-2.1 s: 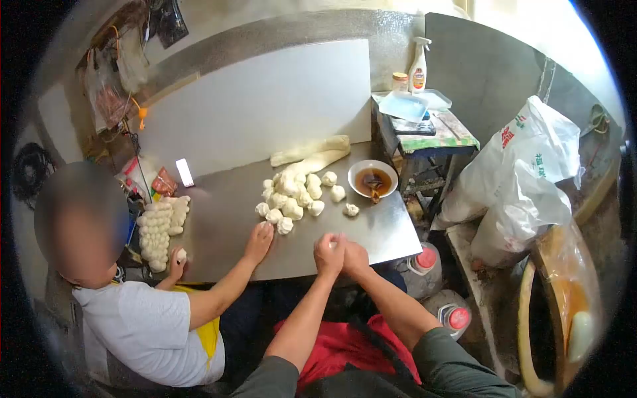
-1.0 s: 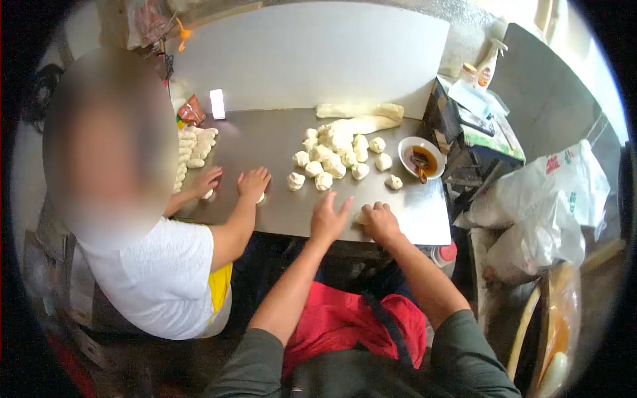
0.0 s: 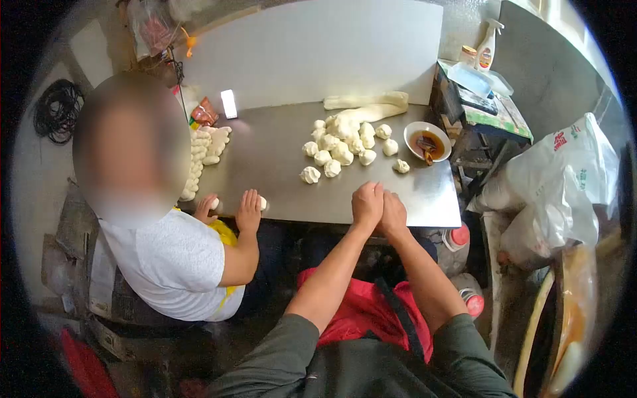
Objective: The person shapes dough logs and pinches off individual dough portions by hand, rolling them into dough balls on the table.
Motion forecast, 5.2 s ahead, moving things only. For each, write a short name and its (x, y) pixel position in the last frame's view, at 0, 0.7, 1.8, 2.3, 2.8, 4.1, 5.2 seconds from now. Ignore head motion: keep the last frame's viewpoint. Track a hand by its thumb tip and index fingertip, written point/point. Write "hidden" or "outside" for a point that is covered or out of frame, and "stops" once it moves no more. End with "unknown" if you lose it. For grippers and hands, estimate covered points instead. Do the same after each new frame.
long dough log: (363, 100) (363, 100) (363, 100) (363, 100) (363, 100) (361, 102) (380, 112)
short dough piece: hidden (394, 199) hidden hidden (409, 177) (396, 168) hidden
dough ball: hidden (319, 172) (300, 153) stops
dough ball: hidden hidden (376, 193) (380, 199) (342, 172) hidden (315, 164)
left hand: (382, 182)/(376, 193) (337, 192)/(325, 169) (387, 188)/(380, 190) (391, 194)/(381, 198) (360, 172)/(346, 171) (395, 104)/(404, 91) (302, 16)/(303, 14)
right hand: (372, 203)/(378, 195) (392, 206)/(399, 195) (374, 207)/(381, 204) (372, 212)/(375, 211) (398, 177)/(416, 180) (393, 171)/(402, 169) (377, 150)/(396, 124)

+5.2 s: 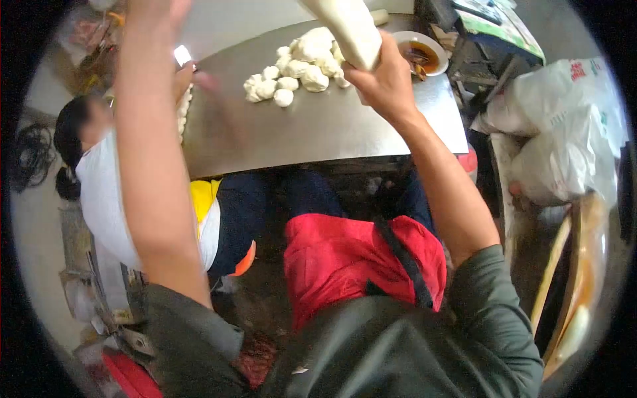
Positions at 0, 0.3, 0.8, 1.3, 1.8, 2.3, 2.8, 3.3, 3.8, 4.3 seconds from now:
long dough log: (346, 22) (347, 128) (341, 143) (340, 123) (348, 112) (346, 121) (353, 134) (364, 135) (372, 135) (374, 134)
left hand: outside (288, 146)/(280, 125) (343, 155)/(339, 135) (319, 117)/(306, 113) (296, 99)/(289, 106) (283, 112)/(276, 112) (275, 136)/(277, 135) (295, 105)/(289, 114) (298, 110)/(296, 121) (294, 106)/(295, 120)
right hand: (347, 69)/(369, 33) (397, 147)/(402, 114) (349, 157)/(348, 135) (350, 123)/(363, 109) (392, 94)/(405, 100) (400, 117)/(411, 94) (287, 153)/(287, 135) (292, 138)/(294, 116) (296, 136)/(304, 129) (293, 127)/(303, 123)

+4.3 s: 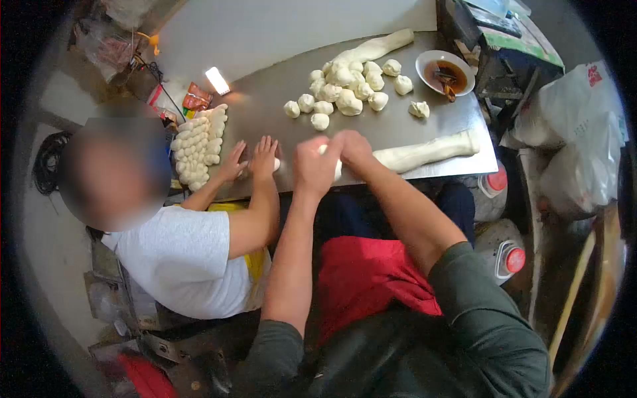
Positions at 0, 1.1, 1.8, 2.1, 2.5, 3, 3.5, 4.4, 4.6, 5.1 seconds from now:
long dough log: (408, 157) (421, 158) (427, 158) (432, 161) (430, 161) (432, 155) (433, 156) (429, 158) (436, 160) (441, 167)
dough ball: (323, 150) (320, 122) (320, 122) (320, 122) (320, 122) (320, 122) (320, 122) hidden hidden hidden
dough ball: hidden hidden hidden hidden hidden hidden (380, 132) (334, 121) stops
left hand: (332, 133)/(333, 146) (351, 137)/(344, 151) (367, 142)/(367, 146) (377, 130)/(372, 138) (370, 123)/(363, 134) (384, 112)/(373, 116) (391, 118)/(380, 114) (357, 131)/(340, 121) (390, 125)/(382, 137) (394, 123)/(384, 126)
right hand: (330, 151)/(339, 147) (350, 158)/(352, 159) (366, 158)/(371, 143) (369, 148)/(372, 145) (370, 143)/(372, 146) (380, 156)/(375, 136) (385, 133)/(386, 138) (381, 161)/(386, 143) (383, 156)/(388, 137) (391, 148)/(395, 144)

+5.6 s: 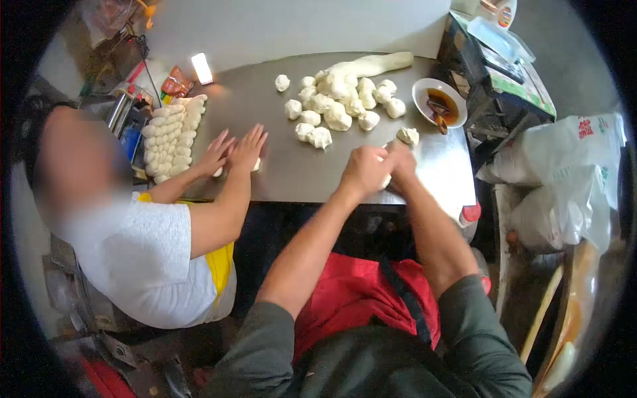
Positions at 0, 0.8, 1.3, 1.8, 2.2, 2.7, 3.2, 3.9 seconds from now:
long dough log: (410, 187) (396, 185) (398, 185) (404, 181) (416, 189) (408, 195) (400, 181) (404, 203)
left hand: (385, 146)/(376, 153) (356, 156)/(354, 156) (356, 153)/(349, 167) (318, 126)/(296, 108) (383, 167)/(378, 169) (377, 154)/(371, 163) (353, 123)/(325, 103) (384, 160)/(376, 168)
right hand: (379, 155)/(385, 156) (353, 175)/(359, 164) (351, 176)/(353, 175) (357, 179)/(367, 165) (370, 182)/(379, 161) (370, 174)/(372, 175) (357, 177)/(366, 163) (370, 173)/(373, 171)

